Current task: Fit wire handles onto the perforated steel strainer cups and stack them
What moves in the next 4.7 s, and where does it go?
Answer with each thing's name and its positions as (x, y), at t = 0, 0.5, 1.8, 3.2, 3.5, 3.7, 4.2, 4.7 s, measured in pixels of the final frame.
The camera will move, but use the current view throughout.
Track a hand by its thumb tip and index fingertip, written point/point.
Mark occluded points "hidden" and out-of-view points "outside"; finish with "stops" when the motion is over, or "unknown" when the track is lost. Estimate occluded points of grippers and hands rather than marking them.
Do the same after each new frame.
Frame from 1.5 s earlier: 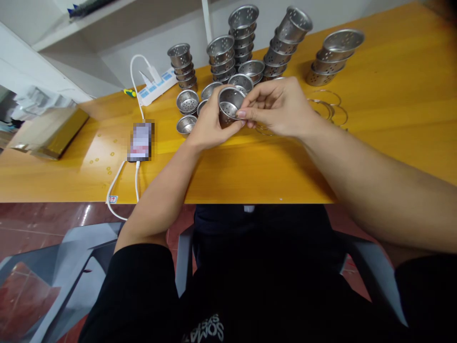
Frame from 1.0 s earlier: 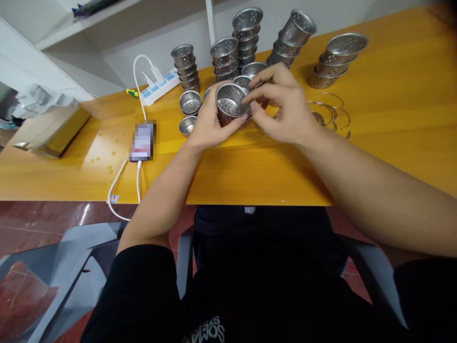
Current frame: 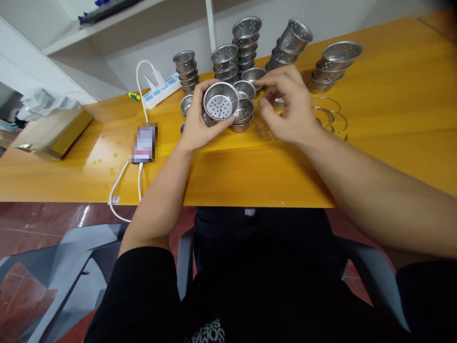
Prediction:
perforated steel strainer cup: (220, 103) (201, 101) (186, 122) (182, 119) stops
perforated steel strainer cup: hidden hidden hidden (264, 84) (233, 109) (223, 102) (216, 102) (217, 102)
curved wire handle: (220, 99) (204, 99) hidden hidden hidden hidden hidden hidden
left hand: (232, 119)/(217, 79) (218, 116)/(198, 73) (195, 138)/(188, 112) (225, 119)/(217, 94) (241, 131)/(234, 92) (234, 121)/(220, 84) (230, 116)/(213, 87) (230, 115)/(216, 87)
right hand: (247, 111)/(252, 88) (252, 107)/(256, 96) (258, 101)/(256, 99) (264, 102)/(262, 102) (239, 125)/(232, 121) (258, 111)/(254, 104) (270, 129)/(269, 129) (278, 127)/(277, 126)

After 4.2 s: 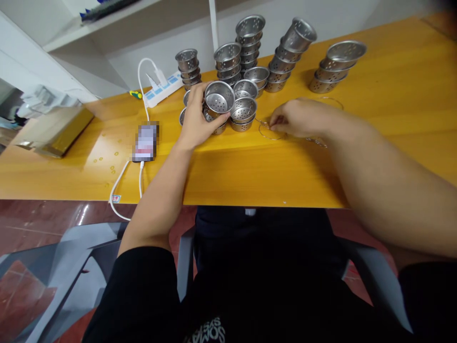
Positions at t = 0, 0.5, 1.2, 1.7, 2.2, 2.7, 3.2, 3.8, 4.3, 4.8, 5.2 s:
perforated steel strainer cup: (218, 100) (219, 101) (218, 101) (219, 100) (217, 101) (231, 111) (236, 108) (224, 106) (229, 103) (234, 108) (239, 112)
curved wire handle: hidden hidden hidden hidden (324, 56) (259, 90) (260, 86) (283, 85) (264, 77) (246, 93) (248, 99)
left hand: (232, 115)/(215, 86) (233, 114)/(218, 86) (229, 116)/(217, 86) (229, 118)/(215, 86) (228, 123)/(216, 84) (237, 139)/(234, 90) (241, 137)/(239, 99) (241, 129)/(228, 84) (236, 125)/(225, 81) (243, 130)/(233, 88) (249, 140)/(241, 93)
right hand: (272, 128)/(270, 129) (280, 126)/(279, 125) unknown

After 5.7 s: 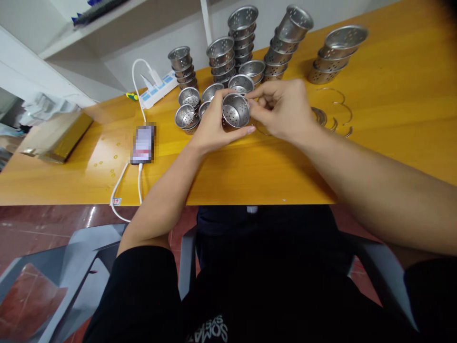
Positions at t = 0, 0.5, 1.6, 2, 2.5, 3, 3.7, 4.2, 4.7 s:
perforated steel strainer cup: (235, 111) (227, 108) (232, 111) (232, 111) (227, 106) (229, 107) (173, 91) (185, 94) (208, 108)
curved wire handle: (241, 97) (235, 105) (234, 116) (234, 116) (227, 106) (228, 106) hidden hidden hidden
left hand: (248, 137)/(237, 91) (236, 129)/(230, 93) (243, 133)/(237, 96) (243, 133)/(238, 91) (237, 128)/(227, 86) (238, 130)/(229, 84) (186, 106)/(167, 75) (196, 109)/(173, 79) (217, 124)/(204, 92)
right hand: (235, 107)/(242, 109) (240, 115)/(236, 106) (235, 130)/(246, 117) (236, 128)/(245, 118) (235, 122)/(239, 109) (237, 129)/(226, 115) (253, 97)/(253, 80) (258, 98)/(253, 87) (255, 98)/(252, 89)

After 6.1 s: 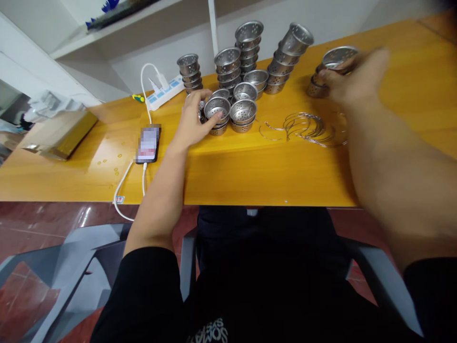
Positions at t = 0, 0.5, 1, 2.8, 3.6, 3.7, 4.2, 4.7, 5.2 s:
perforated steel strainer cup: hidden hidden (252, 99) (218, 104) (213, 101) (214, 99) (215, 104) (224, 102) (230, 107)
curved wire handle: hidden hidden hidden hidden (293, 102) (289, 90) (270, 95) (271, 85) (259, 86)
left hand: (221, 117)/(214, 96) (220, 116)/(212, 96) (239, 124)/(233, 85) (229, 121)/(216, 88) (226, 117)/(209, 78) (223, 117)/(207, 75) (229, 118)/(211, 83) (233, 121)/(219, 83) (242, 128)/(229, 86)

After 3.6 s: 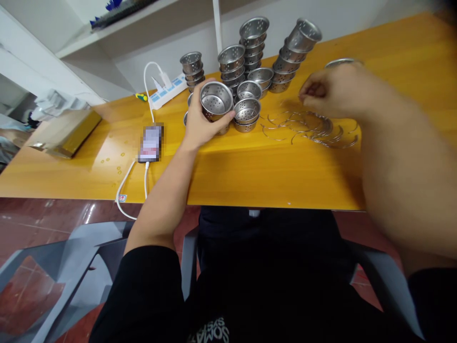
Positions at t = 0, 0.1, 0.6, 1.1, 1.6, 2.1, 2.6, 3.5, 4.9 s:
perforated steel strainer cup: (216, 100) (216, 98) (217, 103) (226, 101) (232, 106) (246, 109) (245, 110) (246, 110) (242, 108)
curved wire handle: (298, 101) (294, 89) (275, 94) (275, 84) (263, 84) (254, 92) (252, 99) (247, 116) (241, 108)
left hand: (229, 117)/(211, 76) (226, 116)/(210, 74) (232, 117)/(213, 81) (236, 121)/(222, 81) (245, 127)/(232, 85) (258, 136)/(246, 87) (254, 131)/(246, 89) (256, 131)/(251, 93) (250, 128)/(243, 88)
right hand: (304, 101)/(298, 100) (299, 94)/(293, 93) (267, 101)/(268, 96) (270, 86)/(270, 93) (263, 87)/(262, 88) (251, 100)/(255, 99) (257, 101)/(255, 101) (248, 124)/(262, 115) (246, 131)/(243, 118)

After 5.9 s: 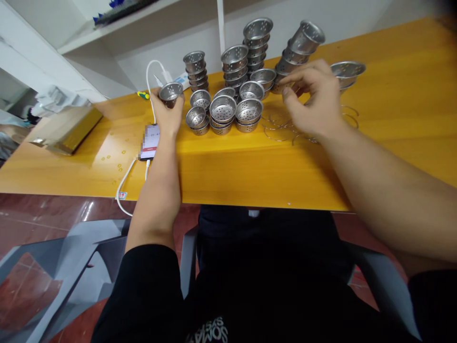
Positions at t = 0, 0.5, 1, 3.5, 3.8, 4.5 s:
perforated steel strainer cup: (223, 110) (223, 110) (223, 110) (223, 110) (223, 110) (232, 105)
perforated steel strainer cup: (171, 94) (179, 112) (183, 113) (189, 112) stops
short stack of steel strainer cups: (248, 114) (248, 114) (248, 114) (248, 114) (248, 114) (257, 108)
left hand: (173, 95)/(164, 88) (188, 117)/(174, 107) (190, 125)/(177, 107) (213, 99)/(197, 76) (233, 136)/(223, 88) (237, 126)/(227, 102)
right hand: (275, 93)/(276, 87) (281, 96)/(275, 92) (291, 89)/(284, 86) unknown

